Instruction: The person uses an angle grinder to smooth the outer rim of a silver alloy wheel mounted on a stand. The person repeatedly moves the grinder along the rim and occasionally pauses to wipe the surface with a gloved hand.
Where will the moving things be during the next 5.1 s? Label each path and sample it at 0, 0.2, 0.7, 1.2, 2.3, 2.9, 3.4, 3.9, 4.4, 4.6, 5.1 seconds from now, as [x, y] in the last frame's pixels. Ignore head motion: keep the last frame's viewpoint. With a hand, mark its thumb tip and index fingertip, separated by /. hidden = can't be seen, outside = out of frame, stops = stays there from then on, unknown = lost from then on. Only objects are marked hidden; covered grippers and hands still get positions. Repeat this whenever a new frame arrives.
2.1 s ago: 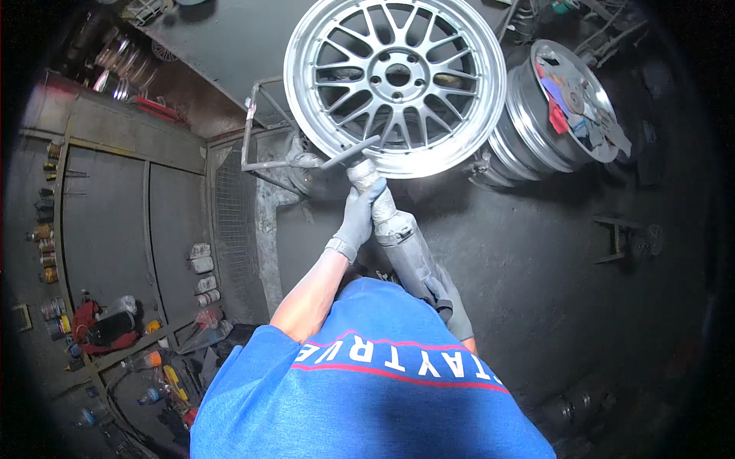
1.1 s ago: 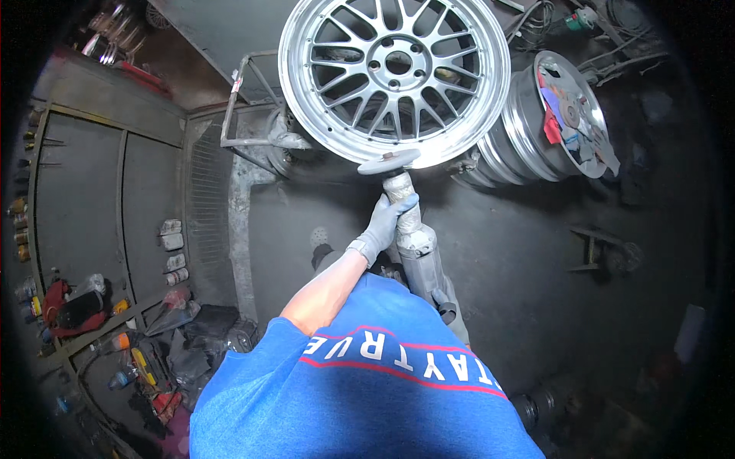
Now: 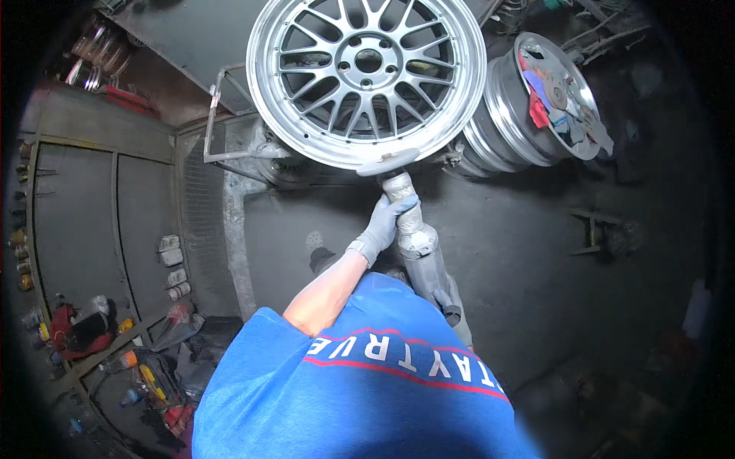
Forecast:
gray handheld grinder with disc: [418, 241] [415, 238] [417, 239] [365, 220] [381, 224] [425, 230] [419, 231] [379, 227] [482, 201] [478, 204] [431, 215]
left hand: [410, 197]/[407, 192] [404, 194]/[401, 190] [406, 197]/[407, 194] [348, 175]/[350, 173] [368, 170]/[363, 166] [418, 176]/[412, 175] [418, 177]/[416, 176] [376, 171]/[371, 173] [461, 150]/[456, 148] [453, 154]/[446, 153] [407, 165]/[399, 165]
right hand: [436, 288]/[442, 270] [437, 286]/[443, 267] [437, 290]/[440, 266] [395, 270]/[402, 249] [415, 279]/[412, 266] [454, 286]/[451, 278] [435, 294]/[436, 286] [406, 290]/[403, 281] [523, 255]/[517, 247] [520, 253]/[514, 245] [477, 263]/[471, 252]

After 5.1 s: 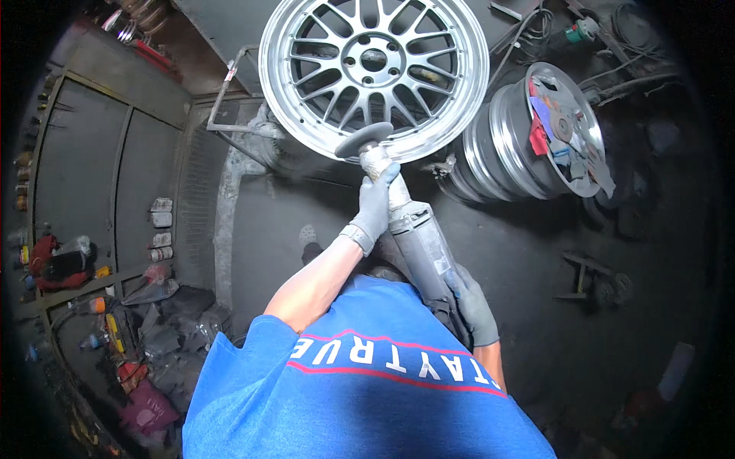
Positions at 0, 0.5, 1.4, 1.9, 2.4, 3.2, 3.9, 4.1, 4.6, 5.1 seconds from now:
gray handheld grinder with disc: [410, 219] [447, 223] [460, 226] [405, 218] [454, 232] [339, 211] [304, 207] [308, 208] [309, 203] [299, 217]
left hand: [395, 165]/[389, 167] [430, 168]/[424, 169] [442, 178]/[437, 169] [378, 172]/[375, 168] [440, 187]/[434, 177] [328, 160]/[327, 159] [264, 183]/[267, 173] [262, 190]/[264, 180] [269, 183]/[270, 172] [276, 183]/[279, 172]
right hand: [449, 276]/[445, 265] [484, 279]/[480, 269] [495, 276]/[493, 262] [449, 263]/[449, 247] [480, 284]/[481, 269] [366, 266]/[376, 250] [466, 120]/[476, 124] [473, 57]/[493, 60] [467, 96]/[477, 107] [324, 263]/[347, 234]

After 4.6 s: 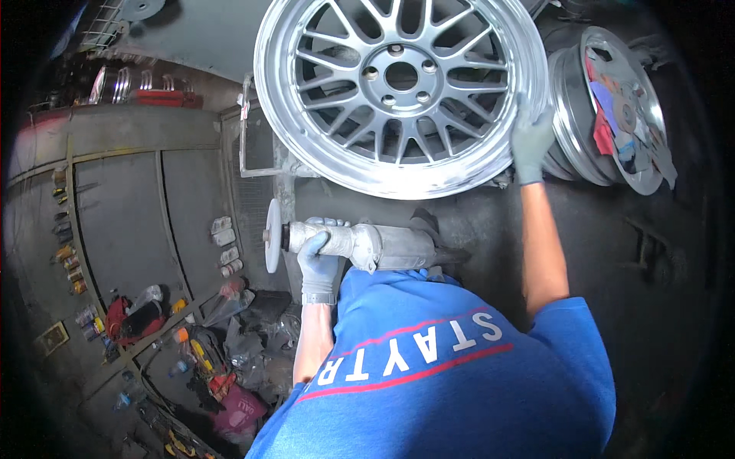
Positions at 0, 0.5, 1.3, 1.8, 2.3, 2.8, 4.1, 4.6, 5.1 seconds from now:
gray handheld grinder with disc: [367, 247] [360, 251] [466, 265] [404, 244] [434, 251] [468, 258] [402, 255] [470, 264] [446, 254]
left hand: [323, 236]/[321, 221] [330, 229]/[330, 215] [464, 212]/[463, 202] [392, 189]/[393, 180] [422, 193]/[423, 187] [466, 193]/[471, 199] [403, 197]/[404, 193] [463, 205]/[463, 199] [431, 199]/[432, 192]
right hand: [522, 95]/[534, 102] [392, 286]/[411, 251] [479, 326]/[482, 307] [429, 307]/[433, 287] [459, 314]/[462, 295] [474, 328]/[482, 312] [415, 320]/[417, 304] [486, 324]/[491, 306] [471, 313]/[474, 295]

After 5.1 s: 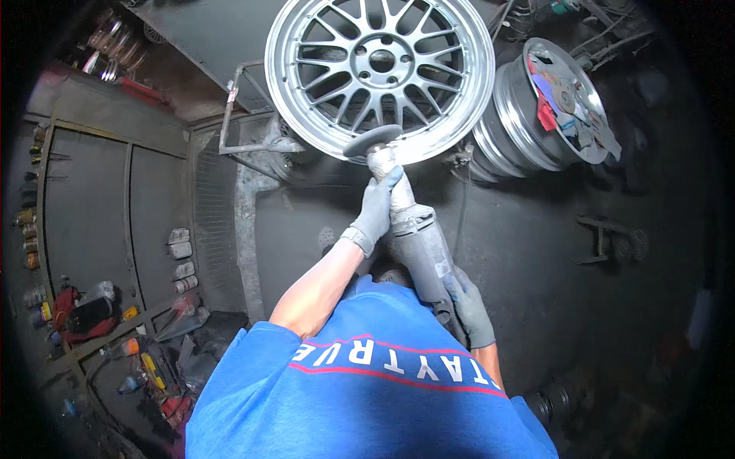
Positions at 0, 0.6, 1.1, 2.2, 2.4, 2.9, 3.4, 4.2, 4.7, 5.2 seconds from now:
gray handheld grinder with disc: [413, 223] [427, 227] [414, 224] [428, 229] [400, 221] [440, 233] [421, 239] [468, 219] [418, 215] [462, 213]
left hand: [397, 168]/[396, 170] [407, 175]/[405, 172] [390, 174]/[388, 169] [404, 183]/[404, 181] [370, 176]/[373, 174] [419, 189]/[421, 187] [402, 193]/[401, 188] [450, 163]/[446, 164] [400, 165]/[395, 167] [450, 158]/[448, 159]
right hand: [447, 278]/[445, 267] [461, 280]/[460, 266] [452, 273]/[451, 260] [460, 276]/[461, 260] [437, 265]/[439, 248] [468, 278]/[468, 262] [451, 283]/[451, 269] [503, 273]/[494, 266] [463, 265]/[454, 259] [492, 272]/[487, 265]

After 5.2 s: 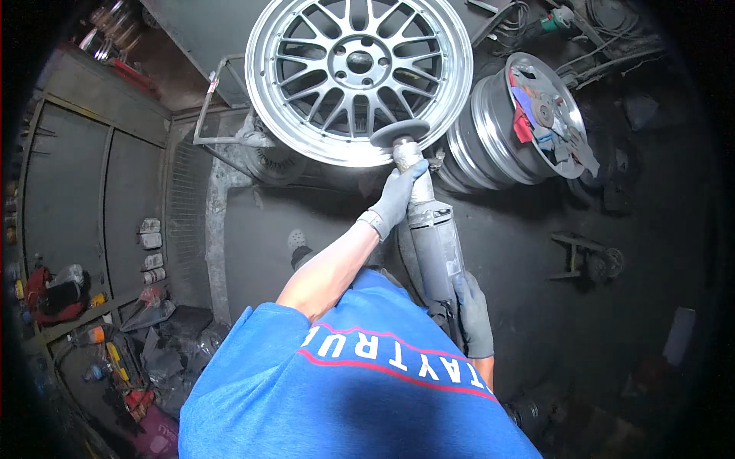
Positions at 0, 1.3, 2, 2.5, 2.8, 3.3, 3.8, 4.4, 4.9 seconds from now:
gray handheld grinder with disc: [430, 218] [298, 216] [305, 223] [295, 219] [312, 225] [392, 241] [364, 233] [378, 237] [374, 240]
left hand: [422, 163]/[420, 165] [257, 174]/[267, 176] [249, 198]/[263, 198] [260, 182]/[267, 182] [292, 175]/[297, 178] [386, 189]/[382, 183] [352, 182]/[351, 177] [369, 192]/[366, 185] [366, 196]/[365, 191]
right hand: [457, 278]/[453, 271] [406, 165]/[411, 164] [451, 68]/[460, 73] [351, 231]/[363, 212] [342, 271]/[355, 248] [417, 293]/[416, 283] [393, 285]/[392, 276] [403, 284]/[404, 273] [401, 285]/[400, 272]

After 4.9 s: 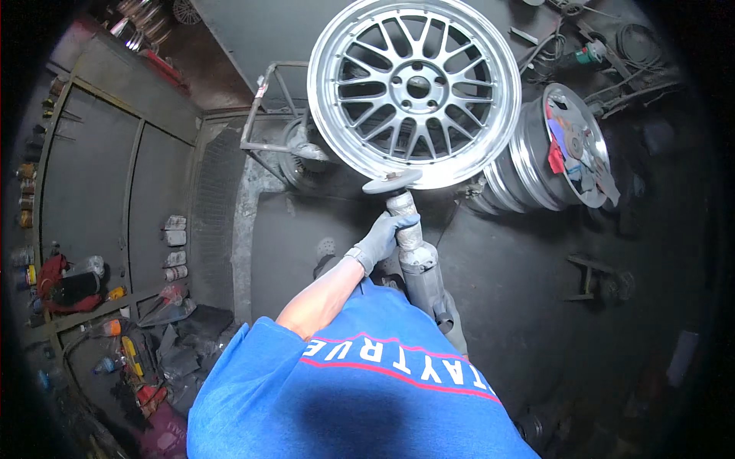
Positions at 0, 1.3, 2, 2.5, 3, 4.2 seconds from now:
gray handheld grinder with disc: [418, 257] [406, 245] [451, 253] [416, 253] [393, 240] [401, 238]
left hand: [415, 216]/[413, 210] [408, 198]/[403, 190] [452, 207]/[447, 200] [424, 205]/[421, 200] [401, 193]/[398, 188] [396, 190]/[391, 183]
right hand: [440, 301]/[437, 288] [429, 293]/[412, 291] [469, 301]/[456, 296] [433, 305]/[421, 299] [412, 292]/[397, 287] [428, 285]/[421, 281]

